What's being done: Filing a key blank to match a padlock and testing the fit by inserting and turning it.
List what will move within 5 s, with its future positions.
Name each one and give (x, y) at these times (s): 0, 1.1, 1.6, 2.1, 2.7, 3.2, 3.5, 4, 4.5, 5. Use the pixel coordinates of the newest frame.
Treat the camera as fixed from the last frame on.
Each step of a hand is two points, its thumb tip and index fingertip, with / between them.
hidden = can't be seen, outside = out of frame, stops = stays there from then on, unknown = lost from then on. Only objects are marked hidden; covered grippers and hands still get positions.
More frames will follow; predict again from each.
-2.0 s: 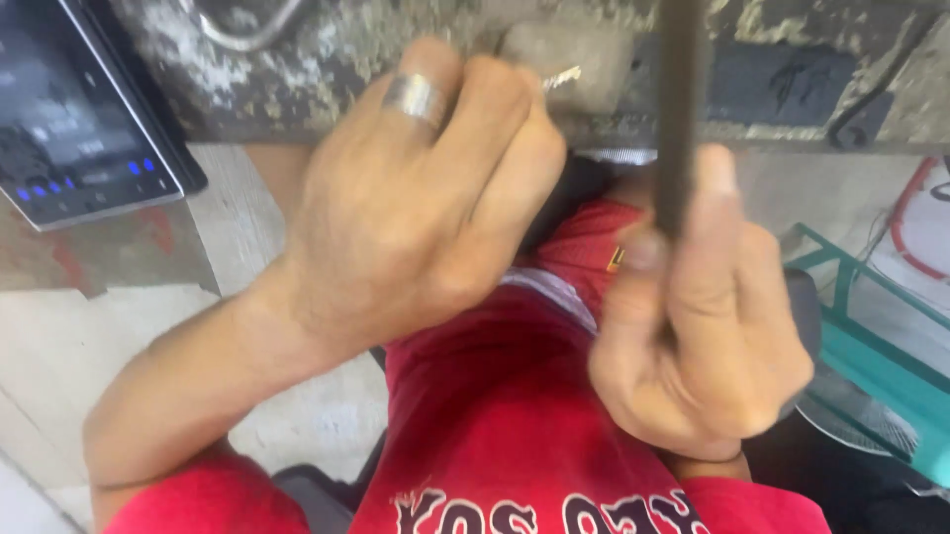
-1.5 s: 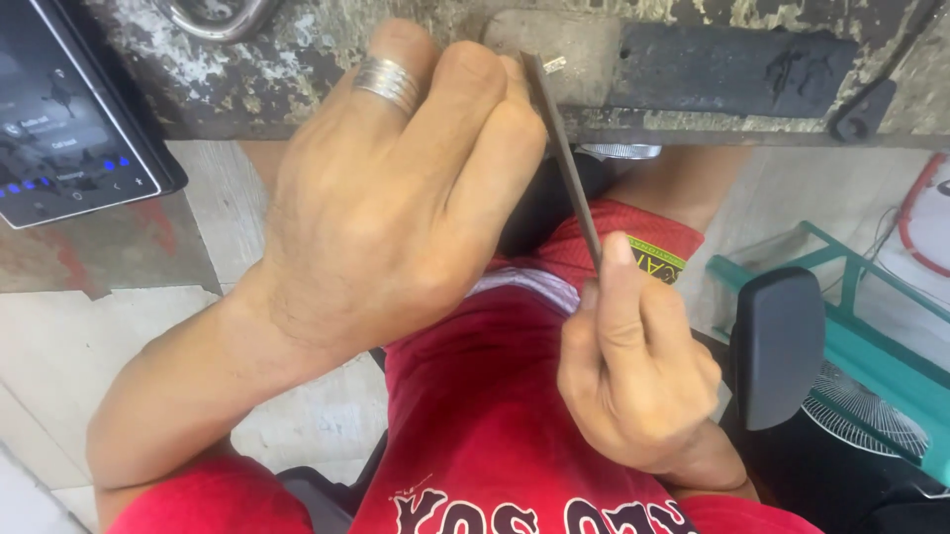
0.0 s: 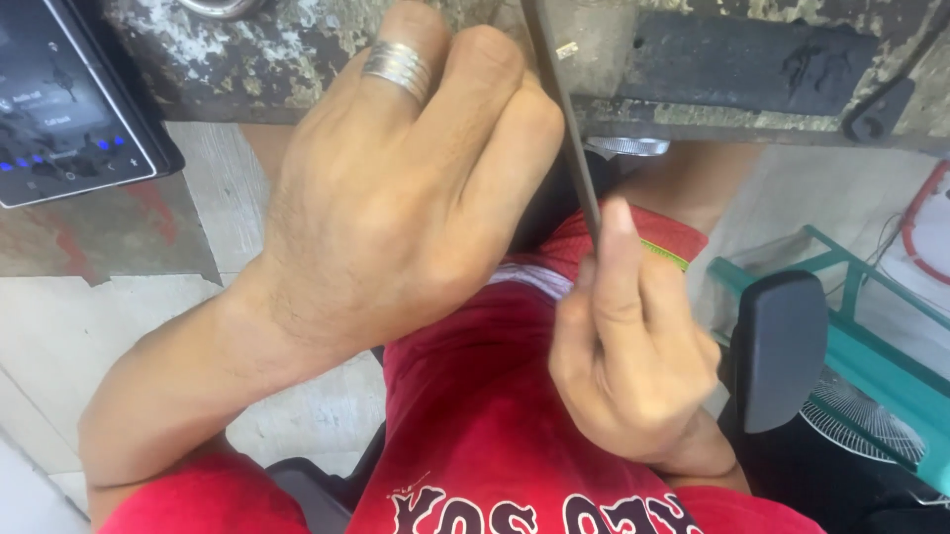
flat metal file with black handle: (568, 133) (632, 85) (635, 99) (590, 189) (551, 89) (650, 138) (590, 189) (673, 84) (653, 52) (754, 43)
left hand: (465, 68)/(489, 152) (521, 82)/(529, 80) (514, 85)/(529, 74) (521, 59)/(515, 56) (501, 77)/(506, 116) (531, 67)/(517, 73) (530, 45)/(519, 84) (532, 62)/(508, 120) (542, 65)/(517, 129) (507, 78)/(526, 62)
right hand: (602, 252)/(618, 207) (650, 202)/(680, 149) (649, 211)/(679, 163) (622, 278)/(640, 236) (579, 216)/(610, 154) (656, 277)/(700, 218) (618, 283)/(636, 245) (661, 186)/(719, 126) (674, 176)/(702, 124) (759, 133)/(838, 58)

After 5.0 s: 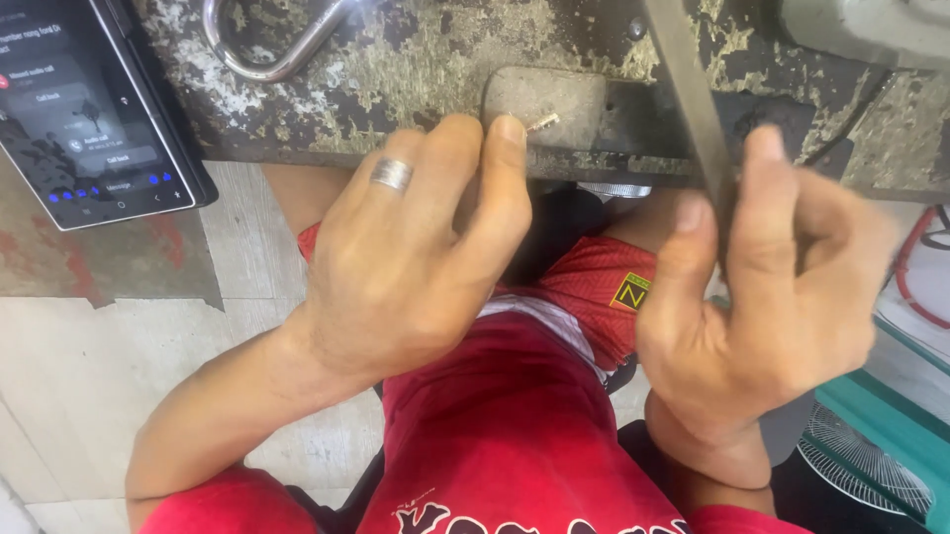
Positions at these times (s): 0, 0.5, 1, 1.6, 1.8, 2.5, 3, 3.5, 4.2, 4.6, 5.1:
small brass key: (537, 125) (532, 113) (533, 104) (532, 108) (531, 108) (529, 109) (532, 109) (528, 111) (530, 110) (532, 120) (527, 125)
flat metal file with black handle: (702, 119) (683, 65) (679, 47) (679, 56) (675, 54) (697, 30) (698, 29) (698, 29) (654, 143) (587, 168) (593, 189)
left hand: (494, 143)/(509, 133) (493, 135)/(509, 129) (484, 134)/(510, 112) (489, 131)/(505, 110) (497, 129)/(503, 118) (480, 149)/(502, 107) (495, 144)/(503, 112) (508, 122)/(499, 128) (486, 132)/(496, 105) (433, 154)/(509, 105) (432, 164)/(504, 120)
right hand: (711, 192)/(769, 134) (687, 111)/(730, 40) (682, 107)/(725, 33) (683, 113)/(729, 40) (681, 112)/(724, 39) (715, 73)/outside (610, 140)/(601, 95) (649, 132)/(676, 74) (662, 247)/(692, 215) (597, 261)/(618, 213) (600, 267)/(627, 232)

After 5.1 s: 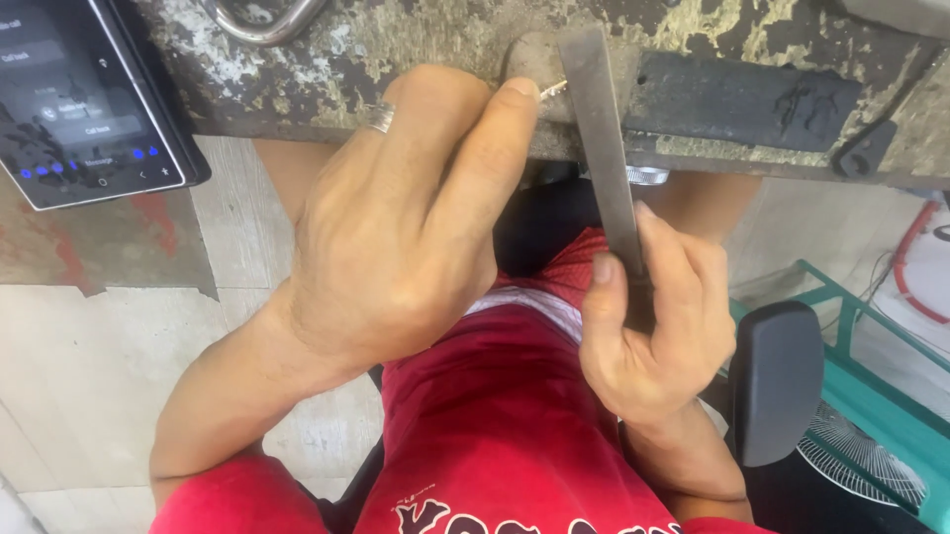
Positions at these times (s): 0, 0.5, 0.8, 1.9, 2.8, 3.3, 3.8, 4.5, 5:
flat metal file with black handle: (609, 171) (606, 207) (585, 114) (626, 195) (630, 171) (588, 143) (611, 201) (638, 161) (603, 209)
left hand: (441, 136)/(521, 87) (500, 121)/(524, 76) (518, 94)/(517, 105) (523, 83)/(506, 136) (526, 89)/(498, 167) (515, 107)/(509, 152) (539, 83)/(505, 157) (535, 92)/(514, 139) (535, 87)/(518, 131)
right hand: (614, 255)/(643, 217) (617, 275)/(649, 253) (608, 207)/(643, 167) (633, 287)/(664, 259) (632, 280)/(665, 245) (605, 233)/(623, 190) (625, 299)/(657, 264) (629, 268)/(677, 221) (616, 288)/(645, 260)

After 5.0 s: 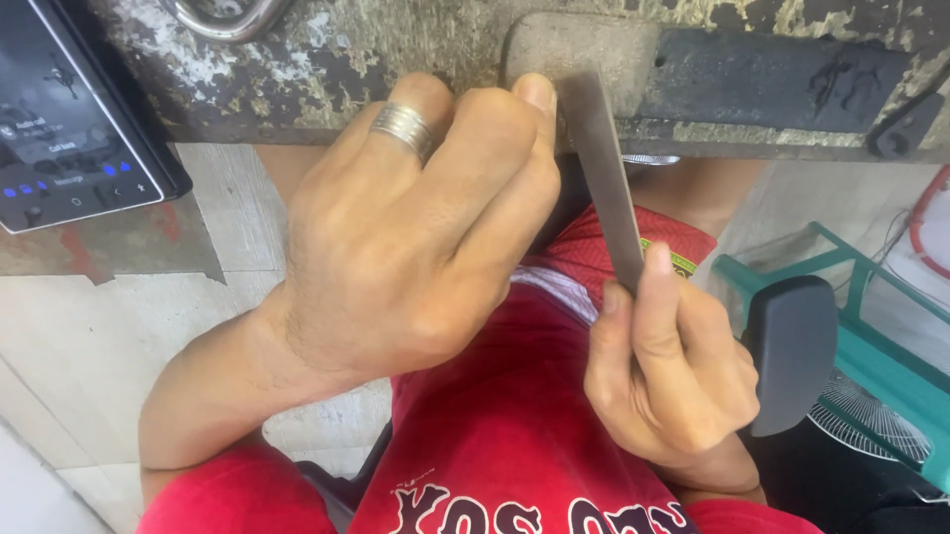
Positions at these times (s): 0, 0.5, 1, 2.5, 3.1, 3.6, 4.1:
flat metal file with black handle: (612, 200) (654, 131) (615, 162) (605, 197) (605, 182) (590, 95) (613, 194)
left hand: (537, 87)/(520, 133) (541, 87)/(517, 125) (520, 127)/(538, 115) (511, 92)/(522, 109) (512, 102)/(520, 111) (527, 105)/(514, 132) (525, 84)/(520, 142)
right hand: (625, 282)/(657, 255) (640, 240)/(690, 186) (633, 258)/(667, 226) (619, 279)/(652, 245) (629, 276)/(661, 251) (592, 193)/(634, 128) (638, 288)/(672, 262)

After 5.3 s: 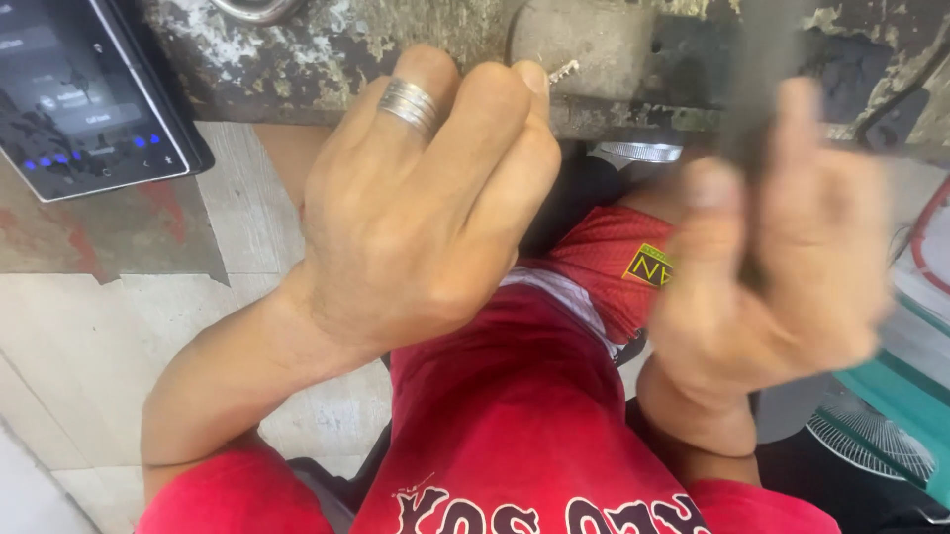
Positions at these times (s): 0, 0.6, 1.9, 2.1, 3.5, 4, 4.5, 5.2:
small brass key: (558, 73) (559, 92) (684, 294) (686, 293) (585, 235) (678, 269) (669, 277) (697, 308)
flat metal file with black handle: (754, 104) hidden (855, 158) stops
steel padlock: (255, 9) (255, 9) (255, 9) (255, 9) (255, 9) (255, 9) (490, 206) (609, 305)
left hand: (534, 64)/(499, 176) (534, 85)/(505, 151) (674, 320)/(682, 303) (677, 322)/(684, 305) (588, 253)/(573, 242) (497, 168)/(453, 156) unknown
right hand: (716, 159)/(801, 106) (842, 80)/outside (686, 290)/(691, 271) (686, 293)/(696, 270) (579, 278)/(594, 278) (701, 285)/(712, 279) (701, 284)/(710, 270) (722, 310)/(733, 293)

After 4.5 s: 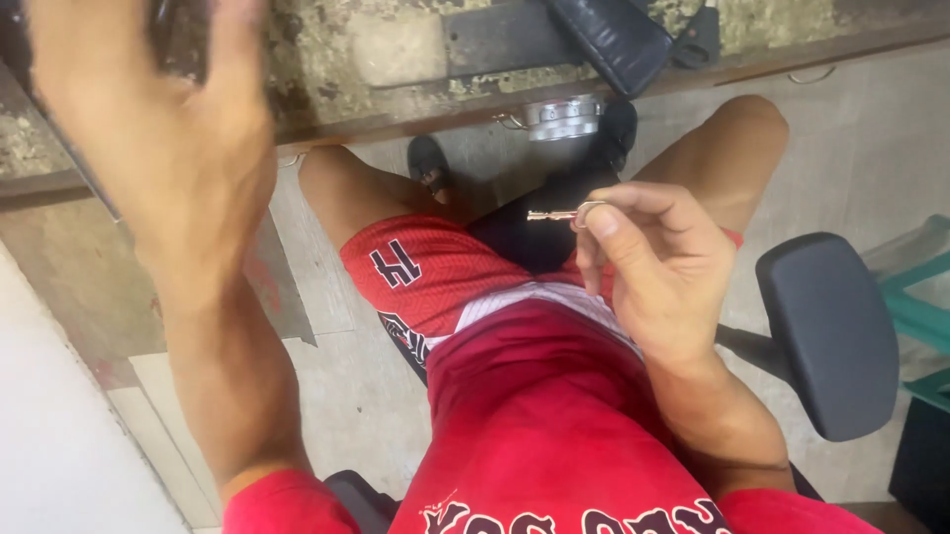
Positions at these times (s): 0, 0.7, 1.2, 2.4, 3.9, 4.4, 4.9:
small brass key: (572, 215) (609, 241) (646, 252) (589, 247) (565, 260) (569, 246) hidden
steel padlock: (396, 168) (557, 264) (587, 263) (554, 263) (559, 264) (563, 250) (538, 265)
right hand: (601, 216)/(607, 202) (633, 238)/(638, 220) (672, 253)/(665, 235) (600, 248)/(593, 249) (574, 237)/(570, 269) (572, 226)/(574, 259) (556, 260)/(562, 278)

